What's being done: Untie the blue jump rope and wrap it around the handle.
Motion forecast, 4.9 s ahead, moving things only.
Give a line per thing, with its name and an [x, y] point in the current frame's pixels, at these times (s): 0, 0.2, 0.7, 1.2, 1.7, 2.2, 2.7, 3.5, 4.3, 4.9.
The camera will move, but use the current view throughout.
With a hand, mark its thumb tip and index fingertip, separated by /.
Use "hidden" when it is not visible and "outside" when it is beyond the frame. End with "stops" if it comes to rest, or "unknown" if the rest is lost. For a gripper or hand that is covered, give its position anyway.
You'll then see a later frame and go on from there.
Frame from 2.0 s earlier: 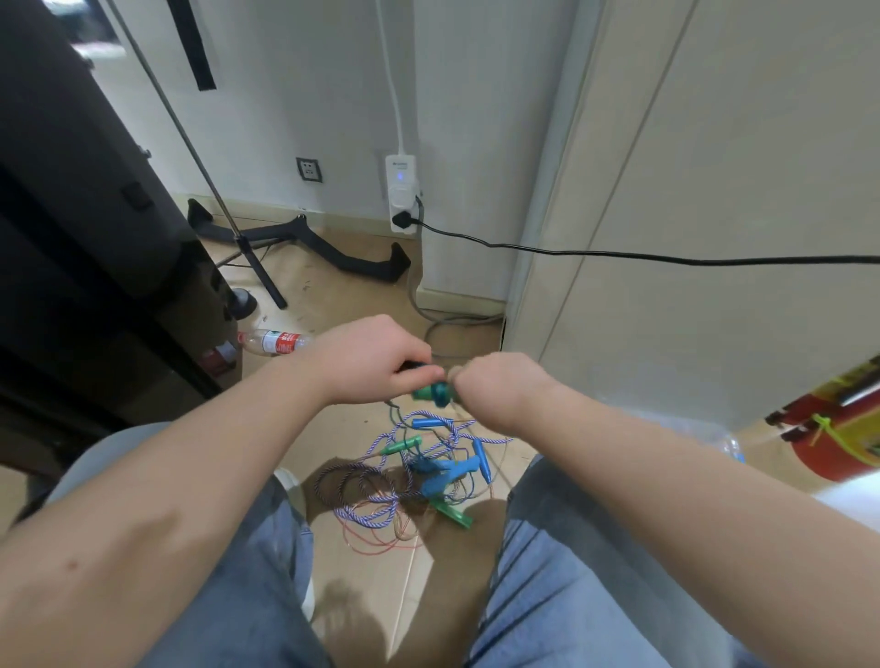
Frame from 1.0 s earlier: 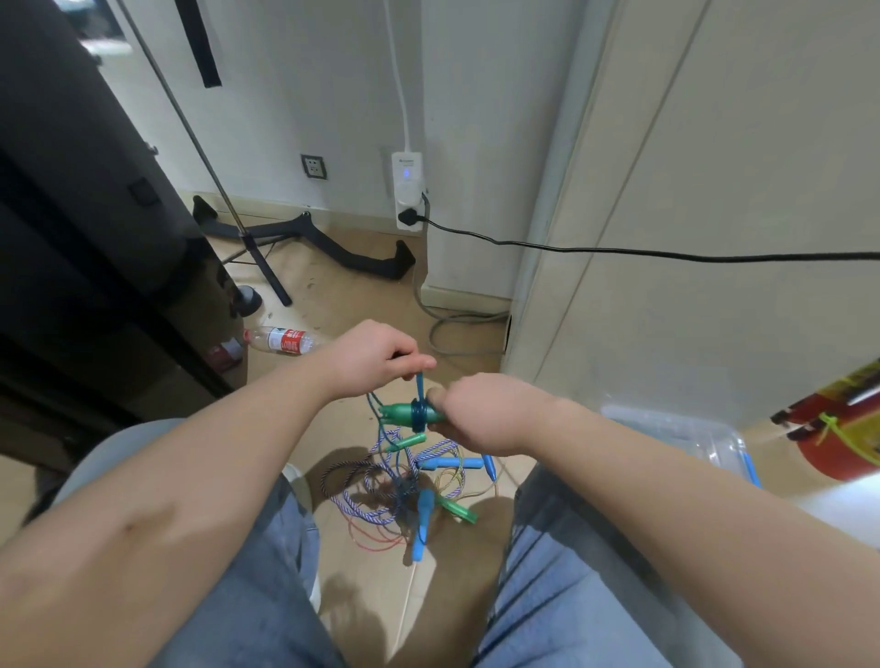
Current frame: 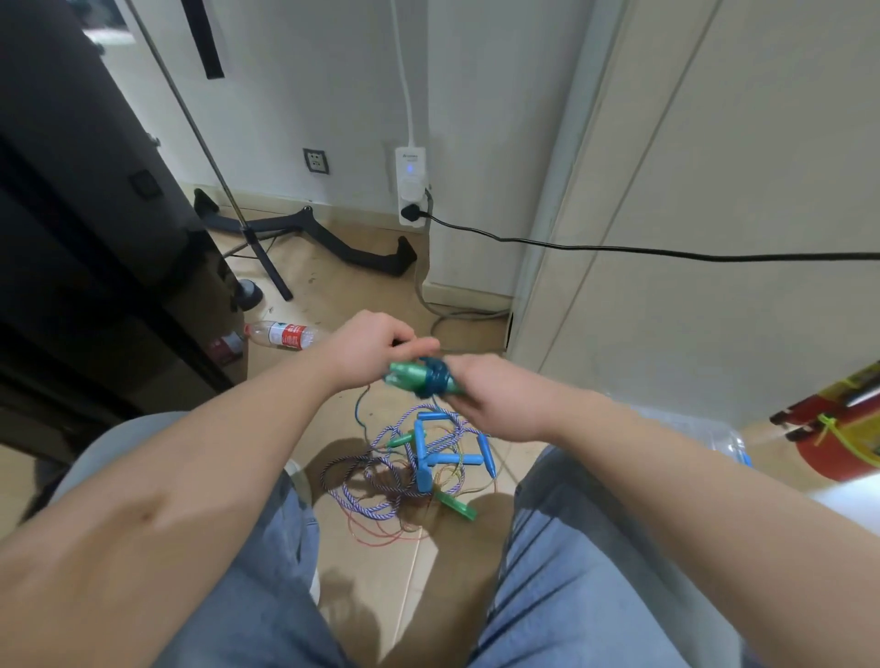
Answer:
blue jump rope with green handles: [432, 377] [474, 302] [418, 430] [470, 312] [425, 363] [454, 349] [456, 337] [444, 334] [461, 324] [463, 332]
left hand: [434, 342]/[401, 368] [430, 337]/[413, 383] [453, 346]/[394, 352] [456, 354]/[423, 392] [430, 326]/[408, 357] [453, 363]/[420, 379] [426, 318]/[426, 344] [436, 305]/[431, 334] [441, 341]/[441, 315] [453, 317]/[445, 324]
right hand: [443, 393]/[437, 388] [484, 320]/[484, 311] [445, 426]/[445, 422] [480, 332]/[488, 331] [429, 381]/[428, 370] [494, 368]/[485, 352] [458, 361]/[453, 351] [483, 354]/[483, 309] [447, 335]/[464, 289] [449, 336]/[446, 319]

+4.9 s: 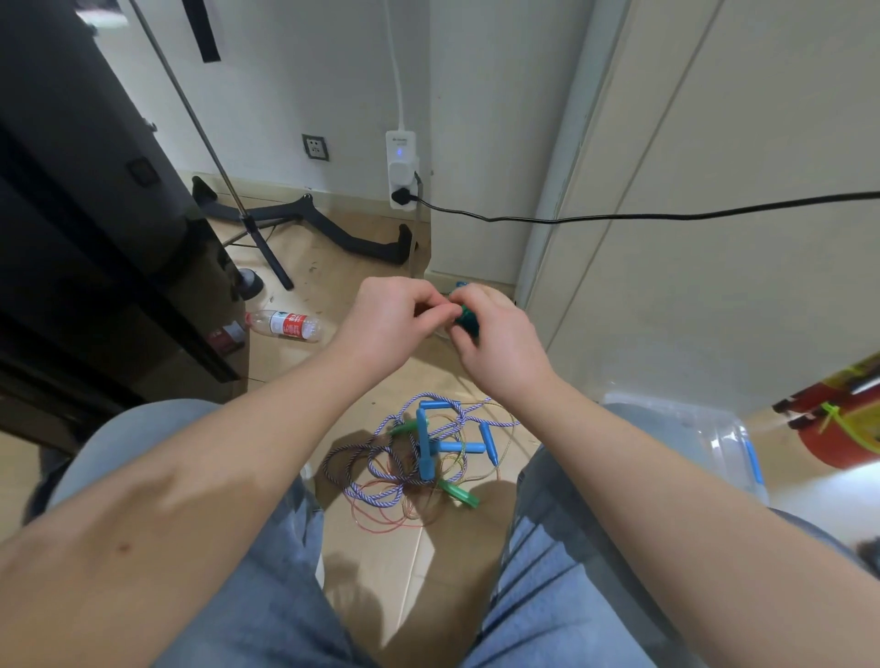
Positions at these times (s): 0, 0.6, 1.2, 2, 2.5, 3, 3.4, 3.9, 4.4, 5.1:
blue jump rope with green handles: [466, 318] [467, 310] [460, 321] [449, 318] [451, 305] [471, 334] [469, 335] [469, 330] [461, 335] [477, 354]
left hand: [456, 303]/[448, 310] [437, 286]/[444, 294] [441, 294]/[448, 302] [436, 290]/[440, 295] [442, 295]/[449, 299] [457, 310]/[458, 312] [449, 311]/[444, 308] [454, 300]/[450, 311] [440, 307]/[446, 317] [470, 287]/[476, 301]
right hand: [452, 322]/[449, 304] [447, 314]/[446, 305] [457, 299]/[452, 302] [461, 299]/[461, 307] [469, 304]/[467, 316] [461, 314]/[456, 302] [463, 316]/[455, 295] [461, 313]/[466, 301] [448, 323]/[442, 298] [463, 304]/[476, 317]

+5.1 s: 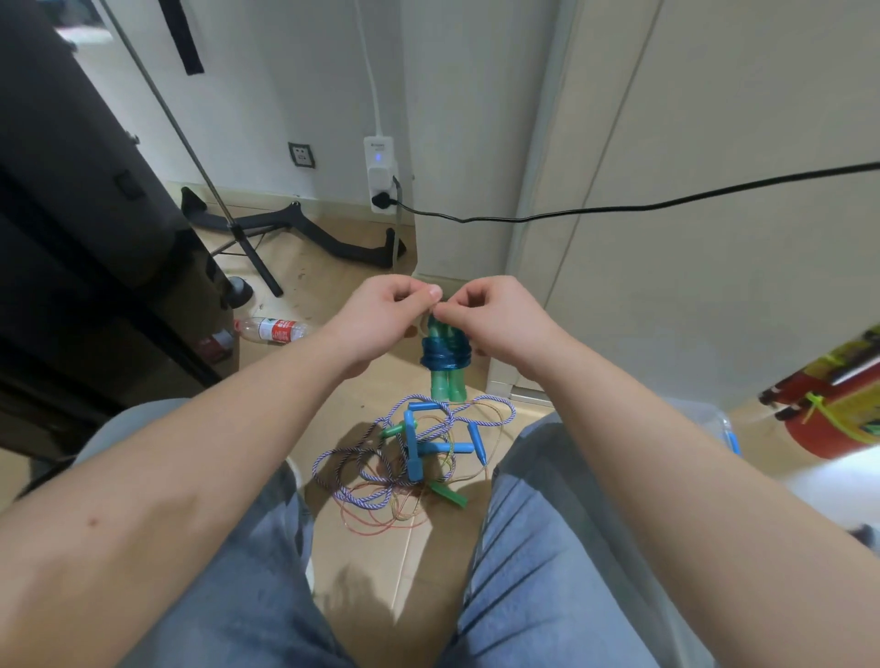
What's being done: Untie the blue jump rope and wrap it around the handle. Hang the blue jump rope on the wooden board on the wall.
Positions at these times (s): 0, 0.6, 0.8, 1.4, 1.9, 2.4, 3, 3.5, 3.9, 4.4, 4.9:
blue jump rope with green handles: [445, 353] [427, 313] [414, 312] [366, 231] outside outside outside outside outside outside outside
left hand: [437, 287]/[444, 301] [429, 285]/[440, 261] [419, 275]/[417, 262] [363, 162]/[355, 150] outside outside unknown
right hand: [429, 304]/[444, 316] [440, 269]/[443, 271] [425, 261]/[428, 261] [376, 143]/[376, 146] outside outside unknown

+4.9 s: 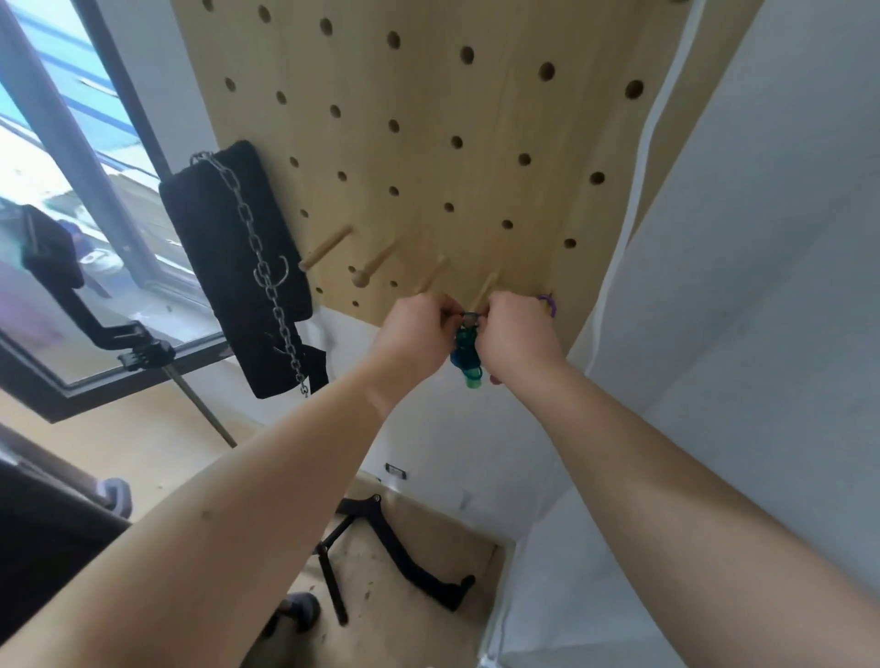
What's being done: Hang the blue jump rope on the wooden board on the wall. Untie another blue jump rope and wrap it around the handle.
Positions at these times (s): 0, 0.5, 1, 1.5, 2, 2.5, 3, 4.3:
blue jump rope with green handles: [466, 353] [483, 323] [482, 326] [480, 323] [480, 323] [480, 323] hidden hidden
left hand: [447, 312]/[459, 317] [464, 277]/[477, 275] [453, 281]/[455, 274] [480, 489]/[475, 459] outside outside outside outside
right hand: [487, 332]/[485, 334] [516, 288]/[508, 295] [510, 291]/[506, 299] [543, 508]/[539, 463] outside outside outside outside

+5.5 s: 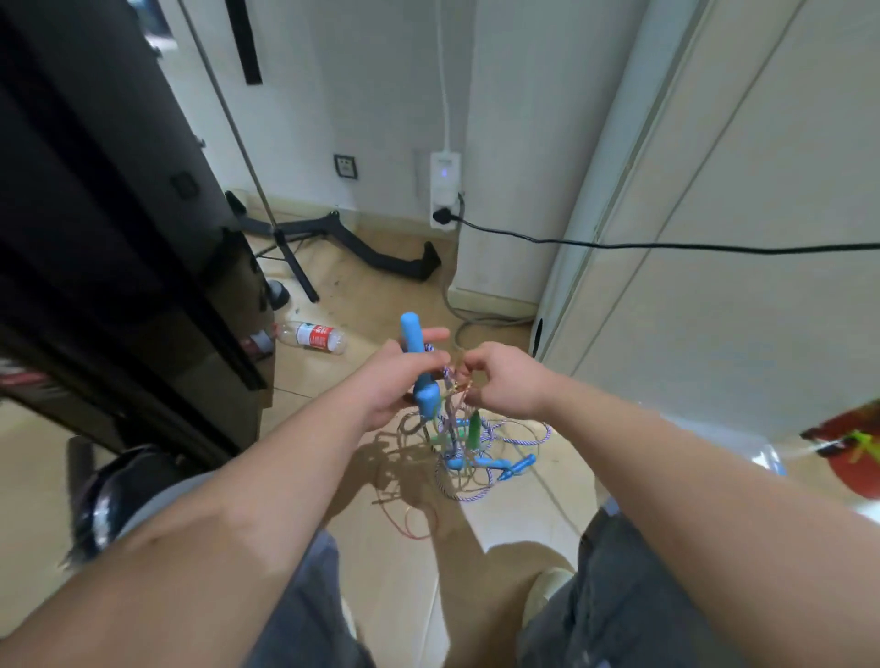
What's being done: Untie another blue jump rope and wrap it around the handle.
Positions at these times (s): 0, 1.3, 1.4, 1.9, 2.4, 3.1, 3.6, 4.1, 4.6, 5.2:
blue-and-white striped jump rope with light blue handles: [428, 386] [481, 335] [462, 331] [474, 342] [495, 341] [462, 326] [450, 349] [473, 347] [459, 340] [471, 350]
left hand: [448, 360]/[454, 337] [483, 329]/[493, 327] [455, 302]/[467, 298] [490, 359]/[476, 340] [507, 356]/[497, 346] [450, 292]/[451, 285] [447, 318]/[440, 324] [493, 351]/[472, 348] [453, 286]/[453, 297] [480, 315]/[483, 324]
right hand: [467, 394]/[468, 388] [486, 340]/[505, 334] [502, 351]/[518, 347] [504, 291]/[515, 308] [504, 303]/[500, 288] [495, 379]/[489, 351] [487, 317]/[492, 330] [500, 264]/[494, 276] [497, 394]/[486, 389] [480, 302]/[477, 303]

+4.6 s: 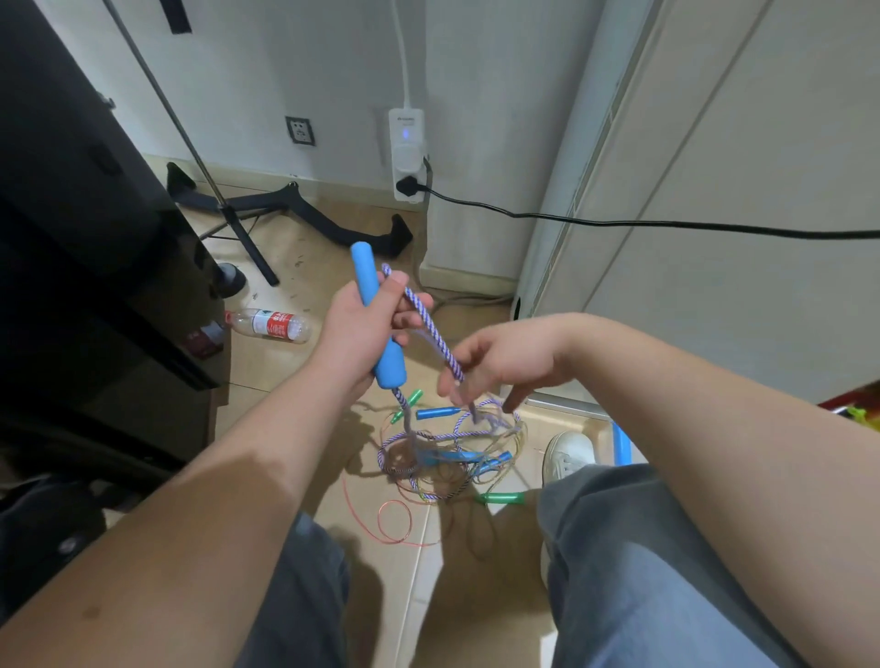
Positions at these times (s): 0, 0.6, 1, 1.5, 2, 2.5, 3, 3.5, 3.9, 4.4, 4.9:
blue-and-white striped jump rope with light blue handles: [395, 347] [410, 361] [401, 364] [399, 354] [414, 374] [401, 373] [404, 376] [389, 358] [396, 366] [393, 368] [428, 371]
left hand: [398, 272]/[400, 285] [434, 306]/[439, 317] [428, 323]/[427, 297] [417, 285]/[427, 293] [439, 326]/[442, 330] [411, 348]/[435, 318] [420, 295]/[423, 307] [374, 256]/[378, 282] [350, 265]/[354, 284] [314, 274]/[322, 289] [429, 394]/[424, 369]
right hand: [456, 400]/[443, 394] [430, 293]/[429, 292] [460, 348]/[458, 358] [460, 420]/[427, 404] [443, 273]/[439, 277] [437, 317]/[432, 330] [460, 404]/[430, 385] [399, 384]/[419, 318] [427, 348]/[445, 351] [474, 389]/[472, 384] [463, 321]/[489, 335]

